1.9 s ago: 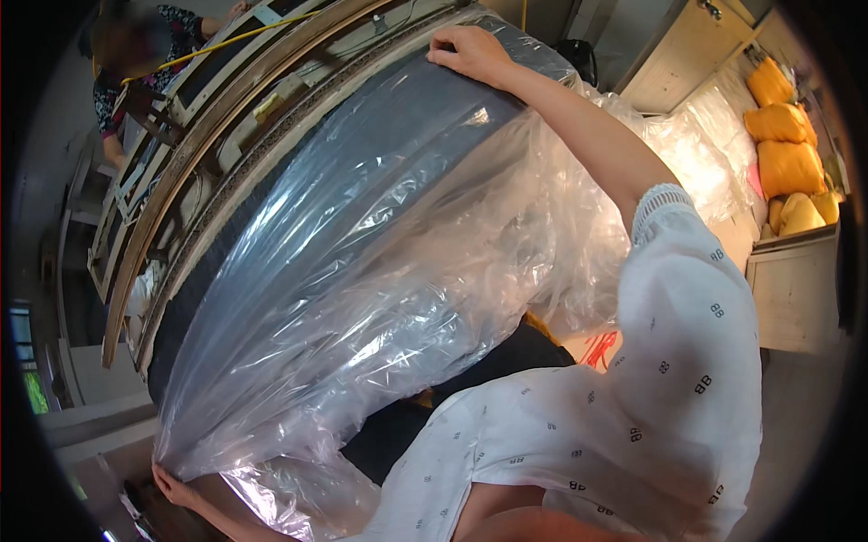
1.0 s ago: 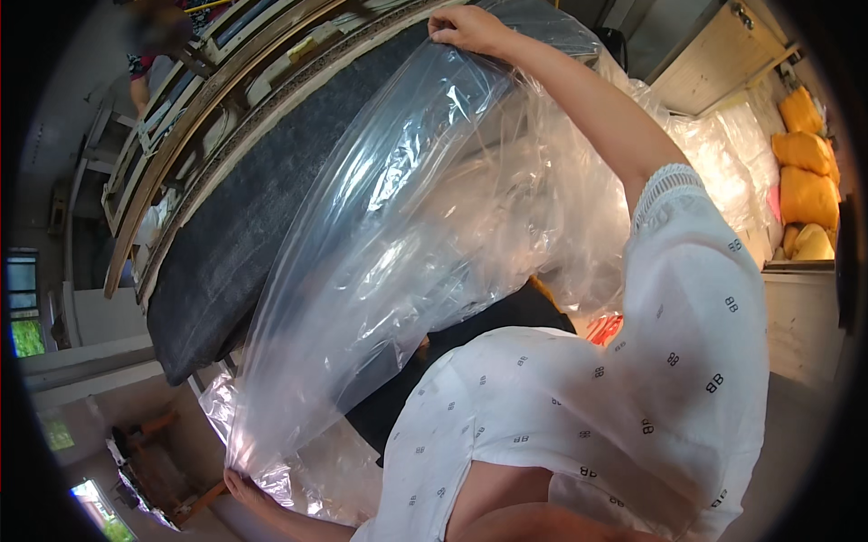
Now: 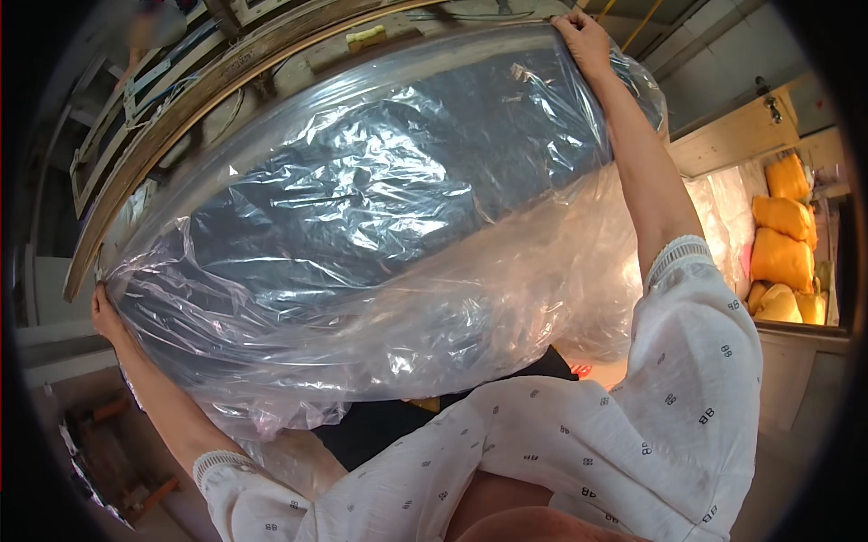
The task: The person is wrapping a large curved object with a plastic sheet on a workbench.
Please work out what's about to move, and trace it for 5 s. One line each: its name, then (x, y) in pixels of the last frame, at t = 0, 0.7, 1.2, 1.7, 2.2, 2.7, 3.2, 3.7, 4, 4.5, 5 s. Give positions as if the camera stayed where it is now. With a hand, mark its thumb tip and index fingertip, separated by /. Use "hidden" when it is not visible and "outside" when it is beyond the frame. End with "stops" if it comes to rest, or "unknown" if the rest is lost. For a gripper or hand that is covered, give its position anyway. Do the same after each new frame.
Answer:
large clear plastic sheet: (387, 230) (392, 233) (467, 291) (487, 356) (414, 415) (505, 348) (470, 260) (385, 307) (372, 308) (369, 313) (371, 346)
left hand: (100, 285)/(101, 284) (111, 300)/(112, 302) (91, 341)/(77, 332) (511, 248)/(494, 237) unknown
right hand: (554, 20)/(561, 24) (562, 16)/(565, 24) (623, 88)/(612, 101) (664, 164)/(647, 143) (550, 405)/(548, 401) (757, 178)/(759, 183) (592, 85)/(592, 58) (599, 36)/(603, 33) (316, 268)/(304, 247) (492, 378)/(487, 384) (480, 368)/(472, 354)

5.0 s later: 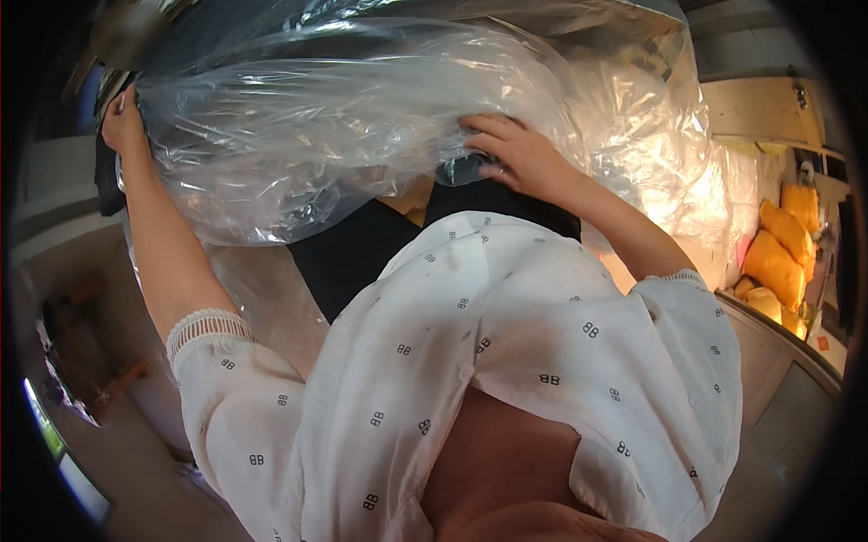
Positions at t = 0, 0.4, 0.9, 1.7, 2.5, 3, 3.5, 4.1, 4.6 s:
large clear plastic sheet: (366, 129) (430, 79) (425, 69) (469, 34) (458, 44) (456, 64) (397, 50) (412, 31) (424, 30)
left hand: (132, 86)/(124, 94) (133, 91)/(127, 99) (125, 102)/(121, 109) (119, 145)/(116, 153) (73, 248)/(72, 253) (121, 315)/(119, 315) (84, 179)/(85, 182) (99, 107)/(97, 114) (89, 126)/(98, 121)
right hand: (483, 158)/(476, 138) (686, 18)/(675, 0) (639, 54)/(610, 47) outside outside outside outside outside outside

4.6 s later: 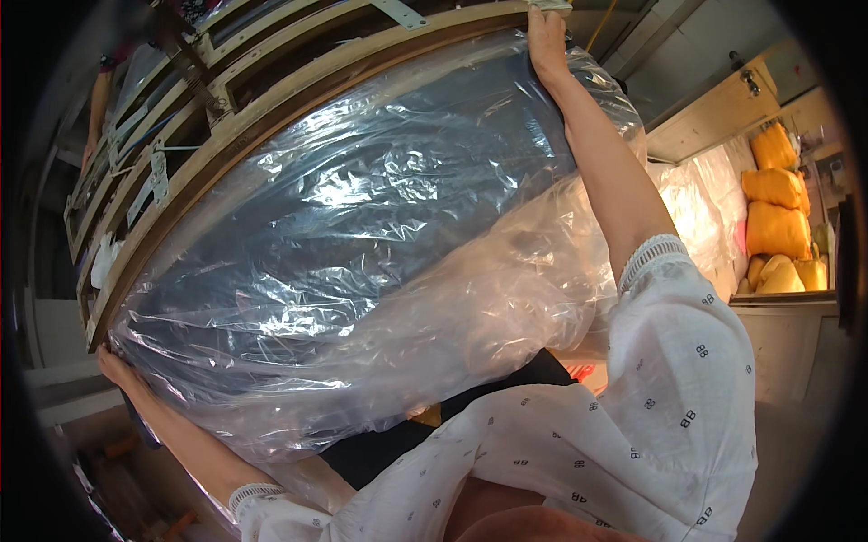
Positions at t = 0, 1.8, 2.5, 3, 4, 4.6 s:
large clear plastic sheet: (380, 257) (497, 325) (458, 343) (478, 277) (383, 314) (330, 339)
left hand: (99, 345)/(105, 337) (461, 195)/(462, 177) (178, 322)/(174, 309) (128, 420)/(130, 424) (118, 381)/(118, 385) (118, 367)/(116, 368)
right hand: (530, 16)/(537, 13) (516, 225)/(471, 194) (567, 262)/(570, 249) (686, 21)/(694, 11) (588, 49)/(582, 56) (191, 376)/(184, 357)

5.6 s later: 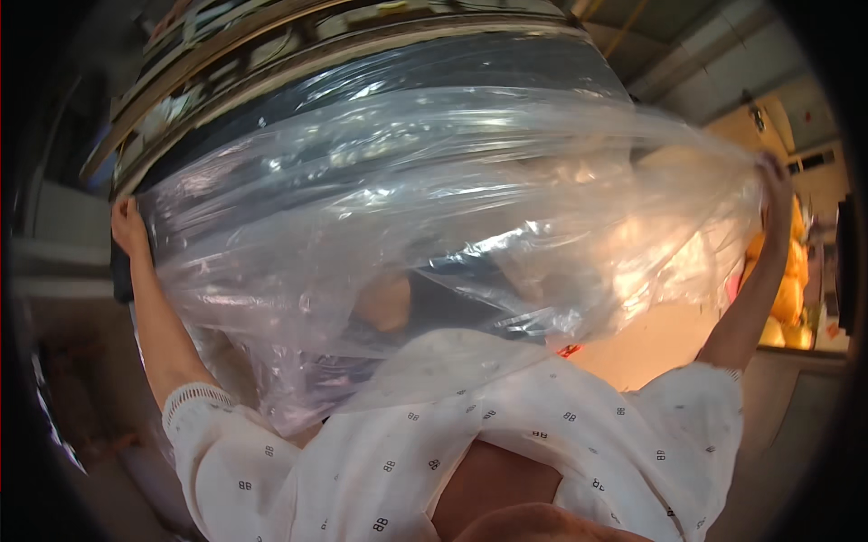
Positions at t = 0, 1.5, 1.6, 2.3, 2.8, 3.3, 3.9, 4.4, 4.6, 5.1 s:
large clear plastic sheet: (427, 224) (387, 223) (388, 225) (343, 211) (334, 204) (341, 195) (355, 183) (427, 177) (443, 175) (374, 218)
left hand: (130, 199)/(126, 200) (72, 393)/(74, 393) (83, 413)/(83, 410) (92, 249)/(91, 247) (124, 180)/(122, 182) (110, 198)/(111, 201) (84, 238)/(87, 239) (294, 101)/(284, 93) (323, 115)/(314, 118) (151, 324)/(150, 329)
right hand: (762, 163)/(759, 152) (493, 93)/(486, 70) (496, 92)/(490, 67) (566, 15)/(570, 8) (576, 22)/(579, 21) (584, 19)/(592, 23) (585, 57)/(590, 53) (554, 86)/(562, 64) (563, 62)/(578, 48) (474, 112)/(477, 79)

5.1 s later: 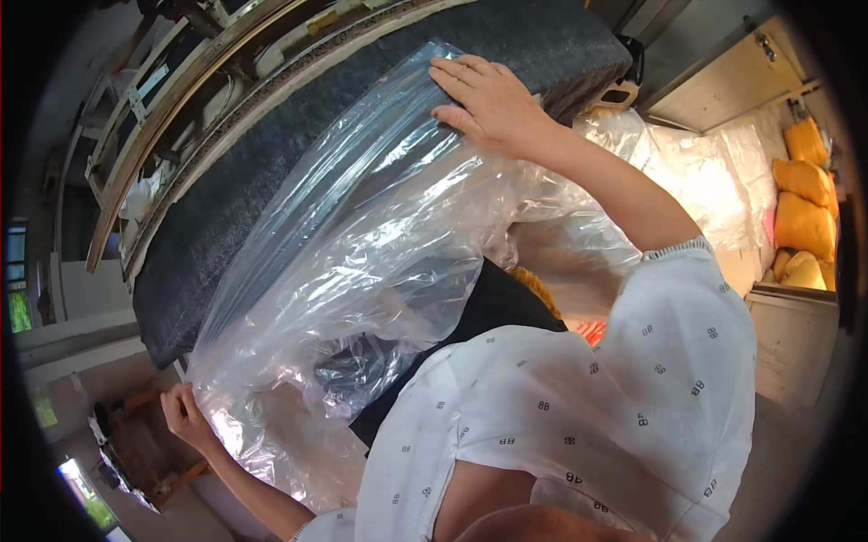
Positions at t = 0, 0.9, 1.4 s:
large clear plastic sheet: (359, 257) (327, 238) (328, 201)
left hand: (184, 387)/(185, 392) (142, 287)/(145, 284) (145, 212)/(149, 221)
right hand: (444, 113)/(440, 71) outside outside

